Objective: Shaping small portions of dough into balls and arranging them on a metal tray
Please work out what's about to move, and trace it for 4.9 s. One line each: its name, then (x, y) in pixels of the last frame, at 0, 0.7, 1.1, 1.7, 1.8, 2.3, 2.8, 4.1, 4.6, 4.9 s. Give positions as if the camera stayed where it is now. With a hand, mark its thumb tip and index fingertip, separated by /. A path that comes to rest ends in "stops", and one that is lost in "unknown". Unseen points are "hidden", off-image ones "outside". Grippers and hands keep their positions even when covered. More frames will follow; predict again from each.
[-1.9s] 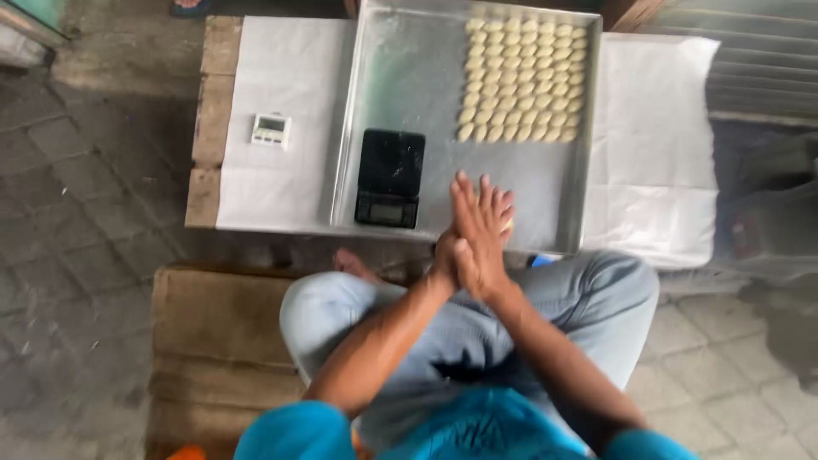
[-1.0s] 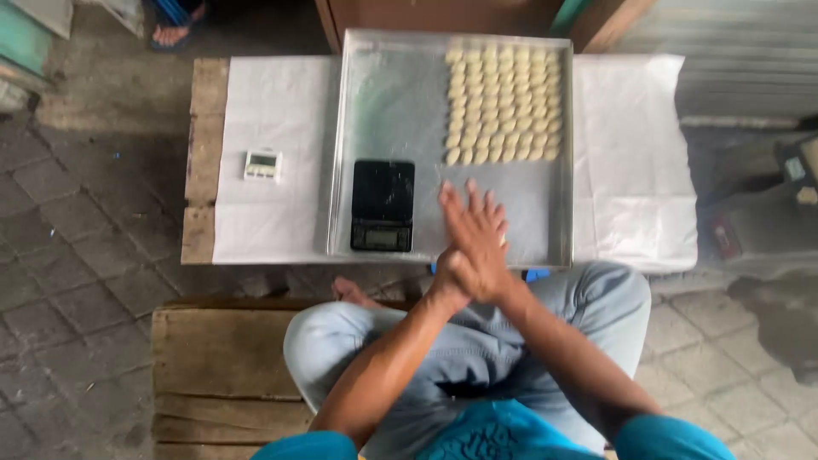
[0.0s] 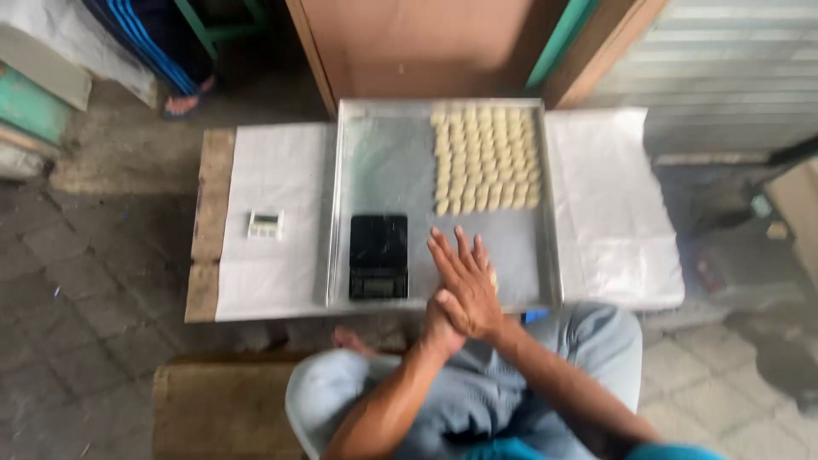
left hand: (443, 255)/(468, 226) (431, 291)/(450, 243) (431, 251)/(459, 235) (433, 252)/(455, 229) (422, 246)/(452, 223) (443, 261)/(461, 238) (452, 276)/(463, 242) (435, 257)/(472, 234) (441, 263)/(464, 236) (438, 245)/(472, 234)
right hand: (433, 297)/(430, 240) (430, 275)/(431, 216) (425, 294)/(412, 235) (431, 281)/(419, 222) (429, 284)/(422, 226) (422, 310)/(410, 242) (446, 303)/(440, 243) (452, 299)/(445, 245) (455, 302)/(445, 248) (448, 304)/(432, 250)

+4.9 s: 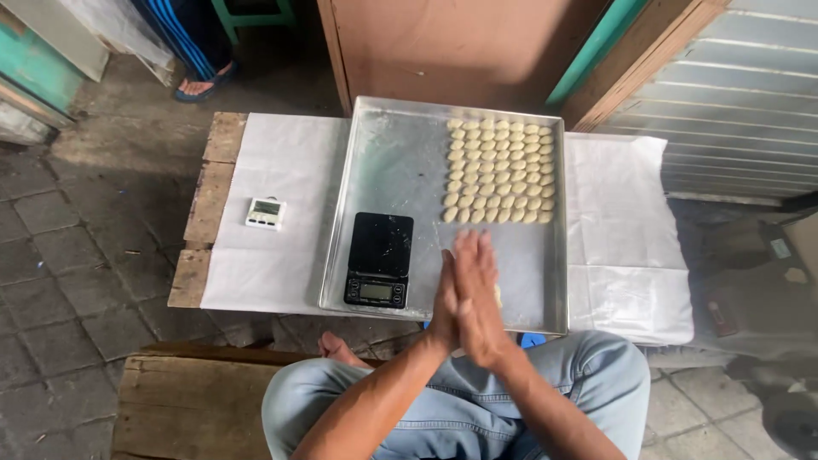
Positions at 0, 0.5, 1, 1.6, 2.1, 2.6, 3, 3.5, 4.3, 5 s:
small oval dough piece: hidden hidden hidden hidden (440, 260) (453, 273) (488, 249) (453, 200) (431, 128) (439, 123)
left hand: (455, 242)/(492, 235) (449, 253)/(469, 229) (435, 249)/(463, 224) (426, 238)/(466, 215) (386, 223)/(438, 189) (410, 225)/(453, 194) (491, 260)/(486, 235) (451, 200)/(446, 196) (429, 127)/(428, 124) (443, 126)/(442, 116)
right hand: (466, 305)/(451, 245) (474, 262)/(466, 212) (482, 238)/(478, 194) (489, 226)/(486, 189) (453, 269)/(454, 245) (449, 282)/(462, 268) (487, 263)/(499, 249) (551, 255)/(571, 242) (552, 278)/(561, 259) (552, 276)/(560, 256)

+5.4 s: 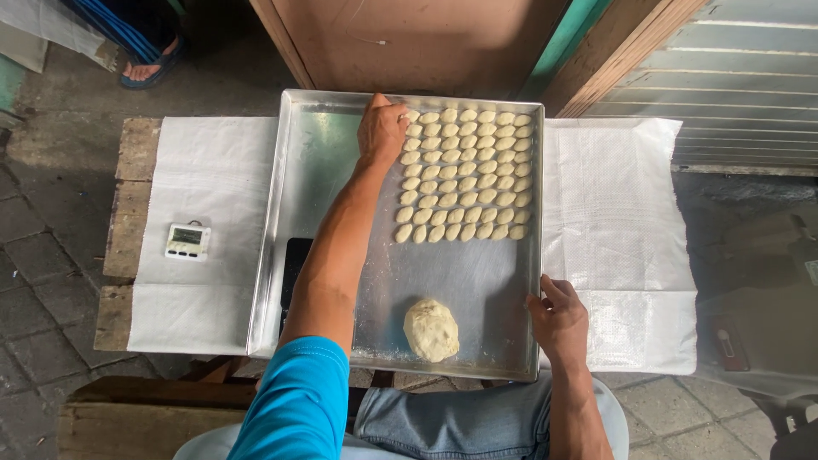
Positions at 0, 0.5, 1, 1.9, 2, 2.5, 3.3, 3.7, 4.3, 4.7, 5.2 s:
small oval dough piece: hidden hidden hidden hidden hidden hidden hidden hidden hidden (430, 344) (321, 261)
large dough lump: (431, 330) (431, 330) (431, 330) (431, 330) (431, 330) (431, 330) (438, 364) (433, 406) outside outside outside
left hand: (405, 120)/(405, 110) (395, 285)/(392, 265) (299, 315)/(284, 302) (223, 326)/(231, 333) (224, 326)/(230, 332) (214, 332)/(220, 339) (450, 377)/(442, 331) (444, 358)/(450, 324) (462, 379)/(450, 354) (431, 349)/(433, 331) (315, 260)/(314, 250)
right hand: (529, 300)/(540, 276) (537, 292)/(544, 270) (547, 291)/(557, 272) (645, 332)/(635, 341) (644, 325)/(630, 334) (632, 349)/(635, 360) (457, 332)/(458, 323) (451, 366)/(454, 355) (470, 396)/(469, 356) (482, 391)/(481, 362) (503, 366)/(500, 343)

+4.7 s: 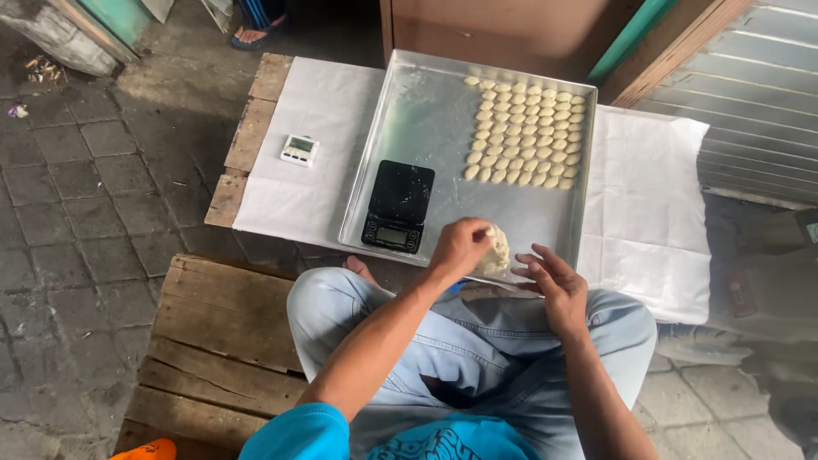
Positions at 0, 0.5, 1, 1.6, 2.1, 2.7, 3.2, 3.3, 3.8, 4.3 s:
small oval dough piece: (491, 233) (399, 174) (392, 187) (488, 226) (514, 227) (512, 218) hidden hidden hidden hidden
large dough lump: (492, 252) (471, 204) stops
left hand: (491, 235)/(494, 224) (395, 172)/(395, 164) (384, 172)/(383, 169) (473, 227)/(477, 218) (508, 225)/(508, 220) (509, 214)/(518, 206) (489, 199)/(526, 199) (492, 200)/(530, 202) (470, 203)/(506, 184) (470, 208)/(508, 181)
right hand: (535, 259)/(533, 244) (546, 258)/(545, 245) (546, 259)/(546, 247) (489, 238)/(500, 222) (513, 235)/(518, 230) (507, 227)/(512, 223) (480, 239)/(493, 169) (490, 227)/(500, 158) (485, 230)/(506, 174) (454, 252)/(461, 182)

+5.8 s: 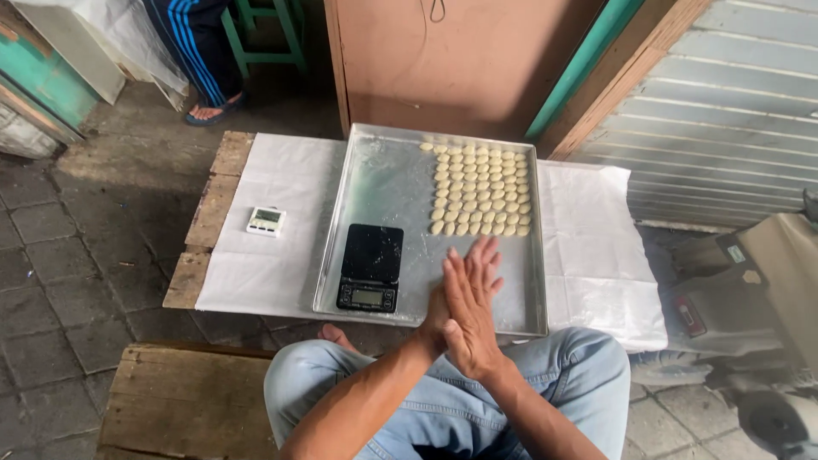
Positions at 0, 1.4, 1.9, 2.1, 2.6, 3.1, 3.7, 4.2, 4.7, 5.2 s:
small oval dough piece: hidden hidden hidden hidden hidden hidden (453, 268) (494, 256) (445, 188) (425, 160)
left hand: (452, 249)/(488, 239) (465, 271)/(492, 258) (456, 269)/(474, 247) (453, 268)/(475, 246) (452, 265)/(468, 241) (456, 270)/(475, 242) (409, 235)/(453, 212) (485, 271)/(481, 250) (444, 192)/(442, 187) (422, 160)/(424, 156)
right hand: (457, 319)/(458, 256) (465, 291)/(464, 236) (482, 277)/(480, 228) (486, 270)/(484, 223) (501, 241)/(502, 204) (507, 249)/(505, 214) (457, 276)/(459, 252) (488, 260)/(493, 258) (515, 259)/(517, 261) (513, 247)/(510, 254)

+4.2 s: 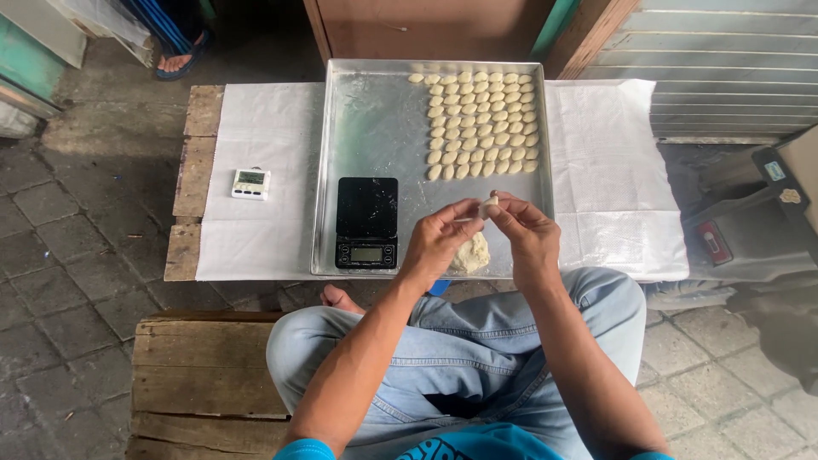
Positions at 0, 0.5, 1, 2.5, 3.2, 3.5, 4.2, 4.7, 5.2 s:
small oval dough piece: (492, 203) (435, 126) (415, 93) (417, 87) stops
small torn dough piece: hidden hidden hidden hidden hidden hidden (497, 236) (393, 204) (417, 218)
left hand: (482, 221)/(477, 197) (435, 131)/(433, 126) (411, 93)/(413, 88) (453, 223)/(451, 190) (463, 263)/(471, 230) (463, 262)/(476, 230) (485, 258)/(480, 219) (390, 208)/(385, 200) (410, 222)/(410, 221)
right hand: (484, 210)/(490, 206) (518, 201)/(520, 203) (515, 187)/(513, 194) (484, 250)/(492, 226) (478, 251)/(486, 242) (476, 250)/(477, 244) (520, 240)/(504, 233) (533, 237)/(522, 228) (500, 257)/(502, 244)

